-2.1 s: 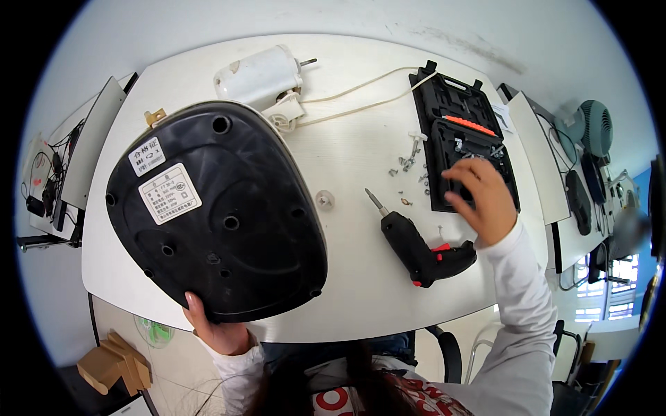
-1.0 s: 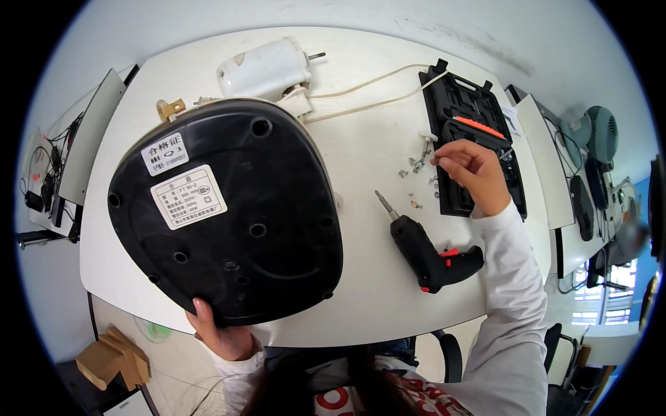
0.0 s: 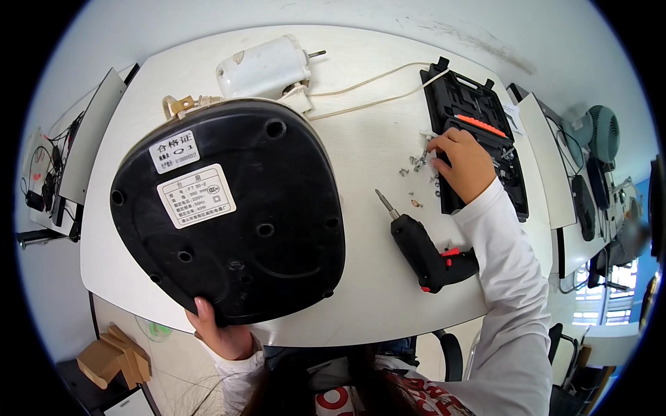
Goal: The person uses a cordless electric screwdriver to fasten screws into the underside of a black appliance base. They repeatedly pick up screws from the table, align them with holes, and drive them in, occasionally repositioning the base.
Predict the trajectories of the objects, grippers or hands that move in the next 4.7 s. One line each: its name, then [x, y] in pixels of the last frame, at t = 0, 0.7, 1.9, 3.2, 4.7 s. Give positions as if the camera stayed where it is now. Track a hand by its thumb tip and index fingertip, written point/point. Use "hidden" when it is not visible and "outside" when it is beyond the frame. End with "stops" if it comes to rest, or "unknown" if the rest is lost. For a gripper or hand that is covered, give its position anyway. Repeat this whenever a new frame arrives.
black fan base with white labels: [229, 211] [235, 213] [244, 214] [236, 224] [215, 233]
black and red cordless screwdriver: [427, 257] [427, 257] [427, 257] [427, 257] [529, 239]
small silver screw: [428, 153] [407, 141] [287, 69] [287, 91] [363, 185]
left hand: [194, 303]/[187, 269] [197, 299]/[195, 261] [211, 298]/[198, 251] [197, 305]/[188, 259] [118, 258]/[131, 211]
right hand: [436, 159]/[435, 153] [413, 148]/[413, 135] [302, 77]/[299, 56] [459, 218]/[437, 180] [540, 284]/[530, 229]

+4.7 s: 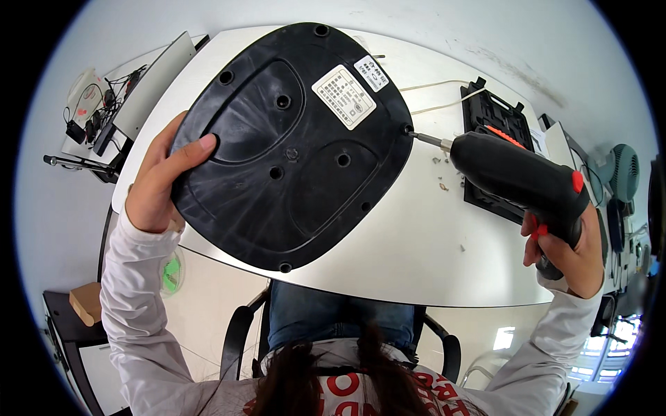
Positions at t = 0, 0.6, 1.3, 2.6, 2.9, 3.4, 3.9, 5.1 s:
black fan base with white labels: [291, 146] [303, 148] [316, 148] [319, 152] [319, 152] [316, 150] [285, 149] [260, 175]
black and red cordless screwdriver: [526, 182] [522, 184] [510, 190] [496, 197] [487, 200] [485, 202] [501, 259] [429, 183]
small silver screw: [408, 131] [413, 147] [403, 145] [405, 147] hidden hidden hidden hidden
left hand: [208, 134]/[220, 117] [222, 147]/[227, 132] [224, 157]/[228, 135] [227, 160]/[231, 137] [230, 162]/[233, 140] [232, 164]/[234, 143] [208, 184]/[208, 157] [218, 165]/[225, 151]
right hand: [542, 242]/[532, 192] [536, 240]/[524, 190] [520, 250]/[524, 185] [513, 257]/[508, 189] [504, 263]/[505, 194] [503, 257]/[504, 210] [501, 310]/[515, 274] [424, 244]/[443, 215]

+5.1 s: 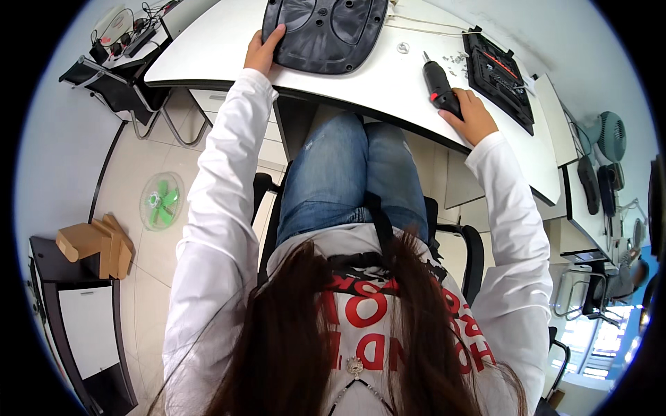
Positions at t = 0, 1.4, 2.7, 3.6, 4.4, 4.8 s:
black and red cordless screwdriver: [439, 87] [451, 109] stops
left hand: [282, 27]/[279, 31] [258, 157]/[248, 142] [290, 198]/[282, 201] [293, 174]/[284, 177] [285, 192]/[275, 194] [264, 142]/[253, 147]
right hand: [442, 112]/[454, 93] [463, 218]/[465, 208] [409, 128]/[408, 117] [409, 121]/[408, 109] [424, 162]/[423, 147] [434, 212]/[429, 193]

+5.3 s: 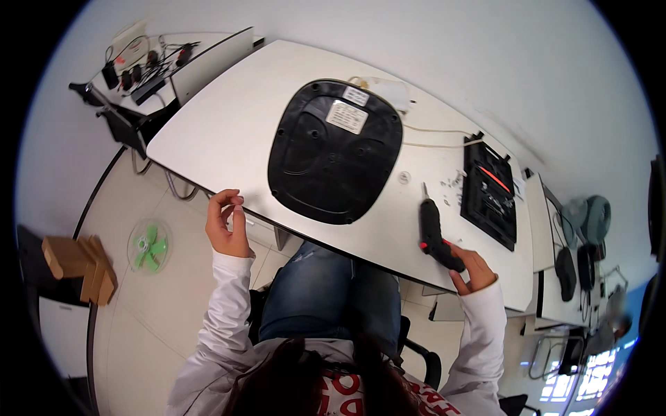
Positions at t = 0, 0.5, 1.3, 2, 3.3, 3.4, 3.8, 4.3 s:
black fan base with white labels: [335, 151] [335, 151] [331, 156] [335, 155] [365, 152] [366, 152] [363, 150] [353, 152]
small silver screw: hidden hidden hidden [444, 190] [438, 144] [434, 141] [390, 101] [372, 98]
left hand: [238, 207]/[236, 192] [245, 225]/[211, 186] [272, 170]/[272, 155] [272, 178]/[269, 162] [321, 176]/[306, 152] [323, 176]/[308, 151] [328, 174]/[310, 150] [364, 103]/[357, 88]
right hand: [454, 275]/[457, 248] [439, 300]/[467, 257] [451, 195]/[449, 183] [445, 195]/[445, 191] [441, 150]/[443, 139] [438, 147]/[440, 135] [396, 109]/[401, 101] [383, 102]/[389, 99]

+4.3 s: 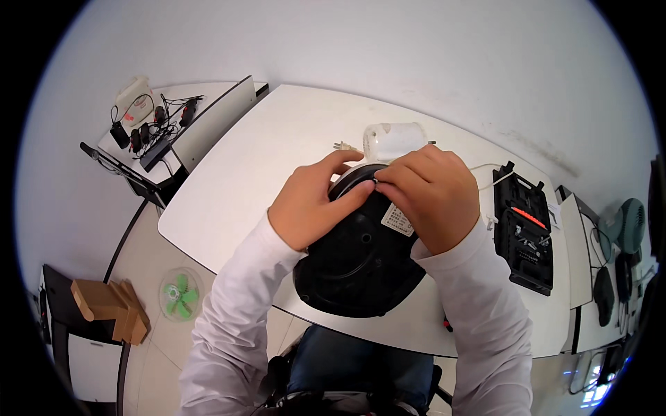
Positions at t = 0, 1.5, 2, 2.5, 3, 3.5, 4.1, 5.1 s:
black fan base with white labels: [360, 245] [372, 240] stops
black and red cordless screwdriver: [447, 323] [447, 323] [457, 302] [515, 284] [485, 239] [484, 237] [479, 235] [476, 232]
small silver screw: [375, 181] hidden [362, 179] [383, 179] [397, 181] [398, 182] [393, 180] [393, 178]
left hand: [366, 187]/[358, 160] [365, 181]/[360, 166] [357, 199]/[355, 160] [354, 206]/[357, 172] [364, 208]/[366, 173] stops
right hand: [388, 183]/[395, 181] [493, 336]/[497, 304] [471, 337]/[475, 307] [511, 333]/[514, 295] [492, 310]/[497, 259] [487, 311]/[504, 261] [481, 313]/[502, 254] [477, 311]/[500, 247]

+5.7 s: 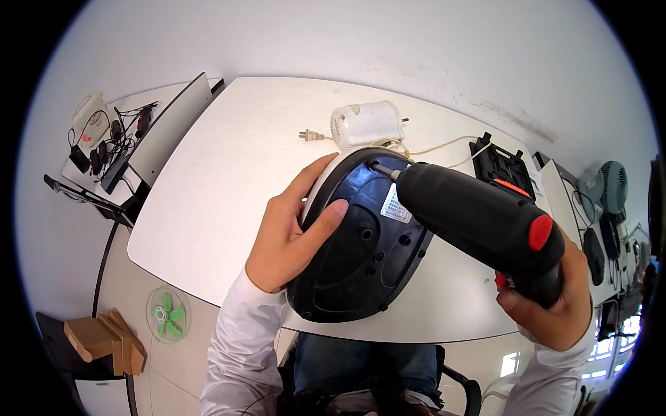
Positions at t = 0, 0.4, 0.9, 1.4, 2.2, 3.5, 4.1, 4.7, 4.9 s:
black fan base with white labels: [359, 235] [358, 235] [356, 235] [355, 236] hidden [354, 233] [350, 232] [343, 227] [335, 228]
black and red cordless screwdriver: [485, 219] [485, 219] [477, 228] [475, 223] [473, 220] [463, 222] [526, 258] [532, 268] [533, 260]
right hand: [492, 302]/[508, 233] [494, 297]/[508, 229] [486, 304]/[506, 234] [494, 308]/[494, 219] [490, 299]/[495, 207] [489, 311]/[491, 225] [532, 336]/[550, 273] [535, 330]/[552, 271] [535, 309]/[544, 268]

